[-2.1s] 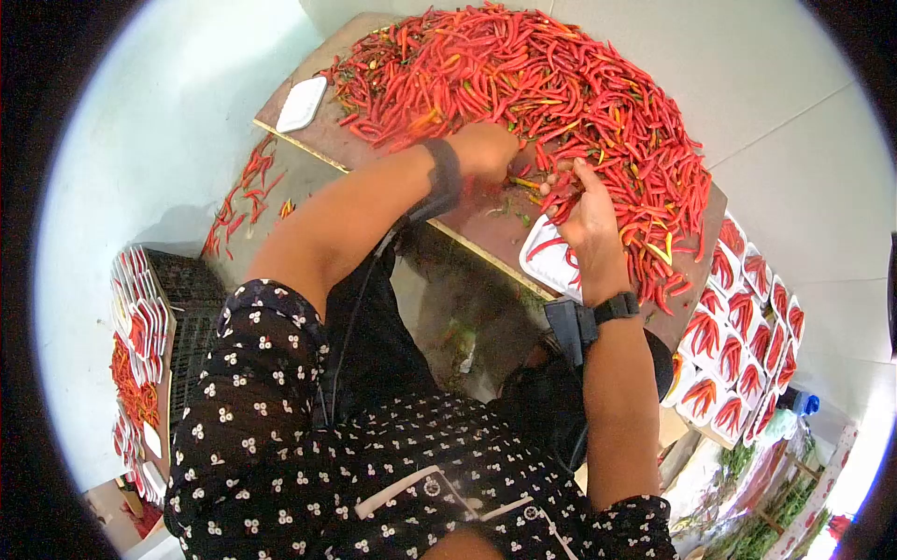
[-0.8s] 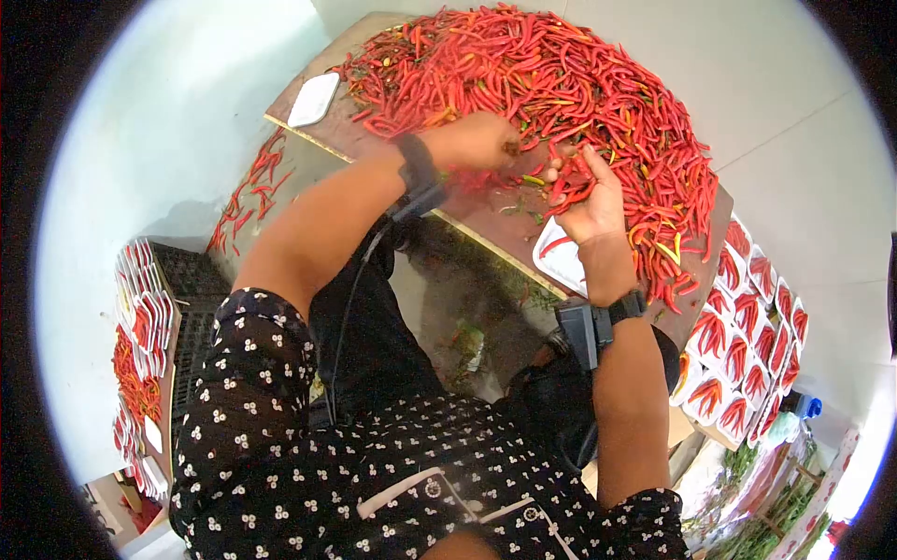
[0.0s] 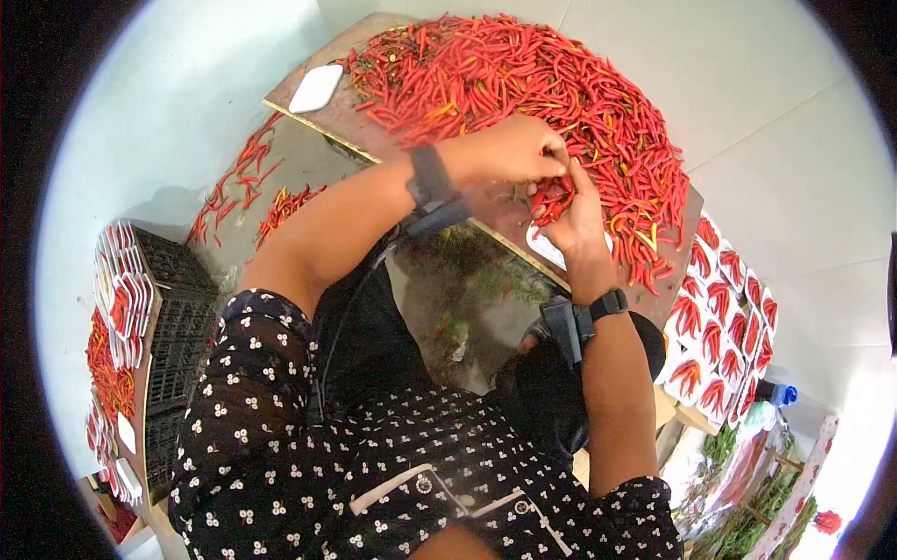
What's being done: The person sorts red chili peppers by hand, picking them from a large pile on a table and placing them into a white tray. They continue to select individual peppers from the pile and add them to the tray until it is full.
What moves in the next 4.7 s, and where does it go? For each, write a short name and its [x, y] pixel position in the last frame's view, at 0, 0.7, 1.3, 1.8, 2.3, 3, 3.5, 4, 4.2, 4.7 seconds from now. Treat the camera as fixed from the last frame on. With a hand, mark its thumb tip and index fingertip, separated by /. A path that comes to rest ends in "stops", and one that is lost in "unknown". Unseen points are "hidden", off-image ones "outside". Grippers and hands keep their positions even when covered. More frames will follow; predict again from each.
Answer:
handful of red chilies: [552, 197] [699, 399] [665, 441] hidden hidden hidden hidden hidden hidden hidden
handful of red chilies: hidden hidden hidden hidden hidden [562, 168] [623, 198] [607, 194] [598, 192] [595, 174]
left hand: [559, 176]/[556, 173] [494, 131]/[488, 124] [486, 138]/[483, 130] [462, 127]/[459, 121] [466, 135]/[466, 125] [543, 158]/[559, 154] [494, 102]/[495, 99] [458, 138]/[464, 131] [466, 127]/[465, 125] [491, 132]/[486, 126]
right hand: [576, 159]/[550, 159] [723, 378]/[711, 373] [682, 432]/[673, 430] [697, 462]/[692, 468] [710, 216]/[695, 201] [571, 167]/[560, 168] [626, 188]/[619, 183] [614, 183]/[601, 164] [606, 181]/[594, 160] [598, 169]/[589, 149]

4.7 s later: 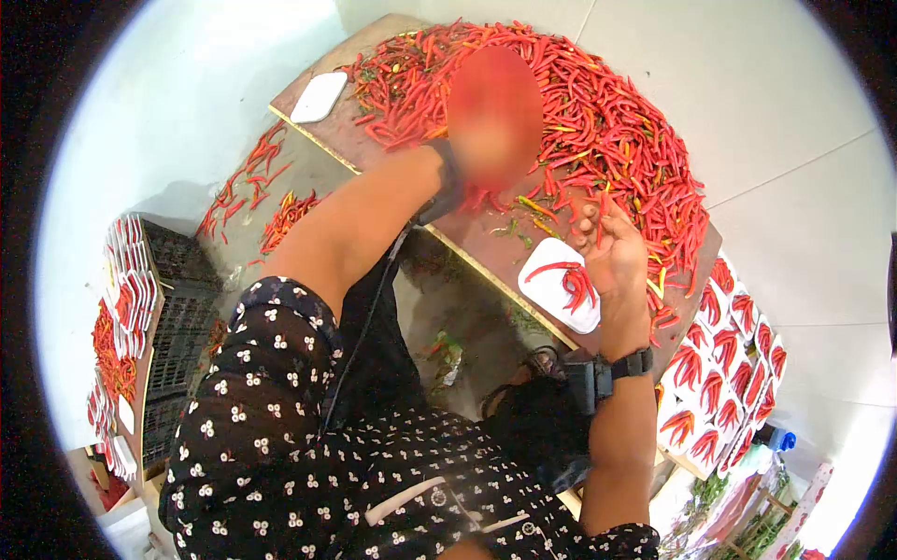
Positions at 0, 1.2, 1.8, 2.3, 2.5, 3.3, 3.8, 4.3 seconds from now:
handful of red chilies: [601, 221] [618, 222] [603, 224] [625, 228] [625, 229] [610, 224] [617, 224] [618, 223]
left hand: [497, 162]/[493, 154] [539, 187]/[551, 177] [588, 186]/[578, 183] [566, 209]/[561, 203] [583, 212]/[576, 204] [599, 184]/[598, 175] [539, 218]/[552, 209] [536, 170]/[524, 163]
right hand: [605, 216]/[598, 192] [635, 196]/[614, 193] [628, 201]/[605, 197] [647, 205]/[625, 203] [648, 207]/[625, 203] [632, 206]/[609, 200] [638, 202]/[619, 196] [641, 201]/[623, 198]

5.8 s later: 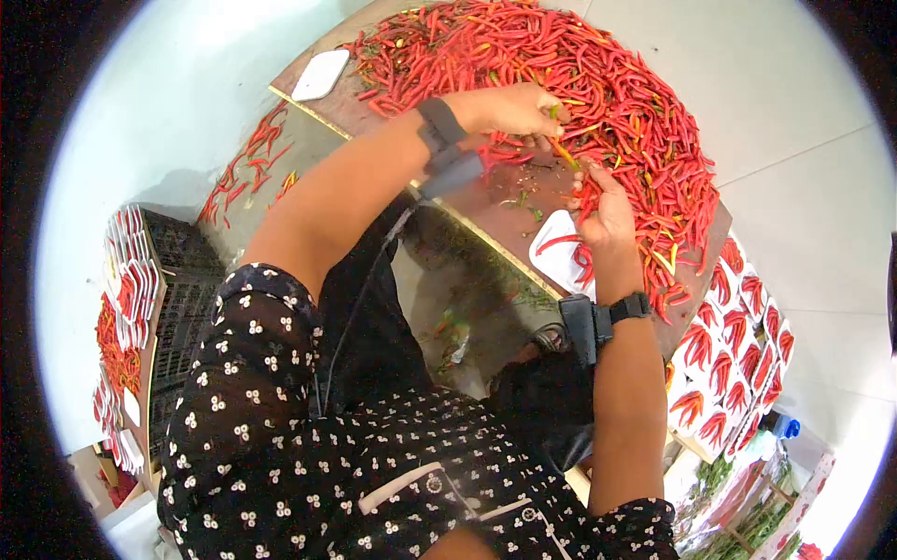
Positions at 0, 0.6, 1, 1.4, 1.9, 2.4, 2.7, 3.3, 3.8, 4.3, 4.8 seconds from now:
handful of red chilies: [587, 197] [620, 202] [712, 410] [602, 478] hidden hidden hidden hidden hidden hidden hidden
handful of red chilies: hidden hidden hidden hidden hidden [520, 218] [515, 206] [526, 205] [535, 207] [529, 201] [532, 190]
left hand: [561, 136]/[561, 134] [472, 163]/[475, 153] [470, 138]/[471, 130] [476, 167]/[479, 158] [507, 157]/[515, 144] [442, 178]/[449, 165] [453, 179]/[451, 167] [504, 154]/[492, 150] [475, 158]/[469, 149] [518, 159]/[524, 159] [527, 169]/[535, 173]
right hand: [594, 165]/[586, 157] [631, 165]/[616, 157] [735, 381]/[728, 370] [620, 470]/[614, 467] [666, 345]/[647, 318] [521, 190]/[510, 200] [517, 176]/[506, 184] [538, 173]/[520, 179] [544, 177]/[529, 183] [542, 170]/[525, 168] [547, 167]/[528, 165]

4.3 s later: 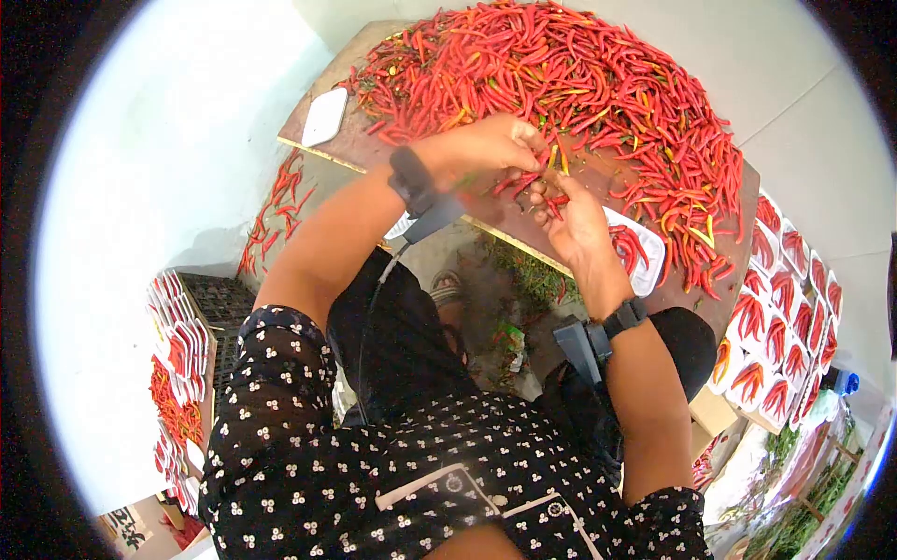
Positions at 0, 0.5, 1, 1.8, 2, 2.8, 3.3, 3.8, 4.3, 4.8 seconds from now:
left hand: [535, 163]/[541, 162] [546, 172]/[555, 174] [453, 137]/[457, 135] [483, 158]/[480, 154] [487, 150]/[483, 146] [519, 124]/[514, 118] [531, 141]/[523, 138] [520, 147]/[514, 141] [538, 140]/[534, 144] [485, 134]/[487, 131]
right hand: [561, 169]/[544, 172] [566, 165]/[547, 167] [556, 175]/[548, 171] [553, 169]/[543, 175] [553, 171]/[545, 177] [557, 168]/[546, 174] [570, 161]/[551, 169] [564, 167]/[553, 174] [585, 162]/[560, 167] [572, 159]/[556, 172]

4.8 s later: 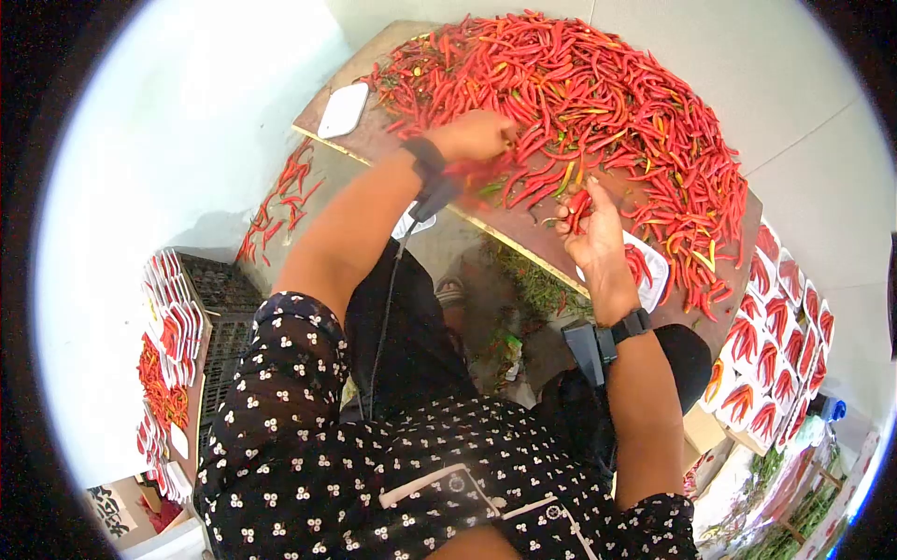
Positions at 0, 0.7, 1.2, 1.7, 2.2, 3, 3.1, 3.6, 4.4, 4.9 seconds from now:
left hand: [507, 144]/[508, 141] [522, 154]/[513, 145] [560, 174]/[560, 178] [568, 184]/[566, 187] [476, 120]/[474, 125] [510, 133]/[509, 132] [488, 135]/[491, 131] [487, 159]/[489, 156] [452, 149]/[447, 136] [460, 120]/[456, 123]
right hand: [591, 176]/[575, 188] [592, 178]/[575, 188] [580, 180]/[564, 179] [576, 178]/[559, 177] [574, 183]/[563, 186] stops

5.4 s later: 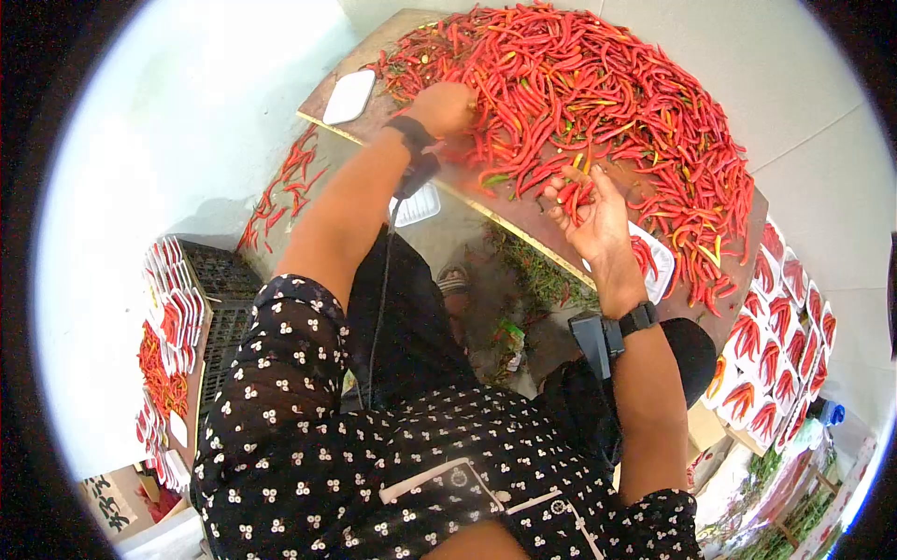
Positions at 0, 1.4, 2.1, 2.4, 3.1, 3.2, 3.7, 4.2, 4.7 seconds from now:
white tray with red chilies: [646, 260] [646, 260] [646, 260] [646, 260] [646, 260] [646, 260] [646, 260] [642, 265] [621, 231]
handful of red chilies: [575, 196] [638, 486] hidden hidden hidden hidden hidden hidden hidden
small bunch of red chilies: hidden hidden [603, 225] [646, 243] [751, 258] [754, 257] [756, 255] [763, 254] [779, 269]
left hand: [468, 113]/[464, 107] [516, 128]/[513, 129] [616, 207]/[603, 223] [644, 225]/[631, 241] [599, 175]/[590, 170] [591, 161]/[584, 152] [591, 185]/[591, 178] [609, 209]/[609, 199] [582, 180]/[589, 176]
right hand: [597, 166]/[566, 169] [655, 481]/[656, 480] [624, 258]/[616, 241] [642, 252]/[638, 237] [760, 237]/[746, 227] [765, 237]/[752, 228] [768, 235]/[756, 227] [773, 234]/[762, 226] [788, 249]/[779, 242]

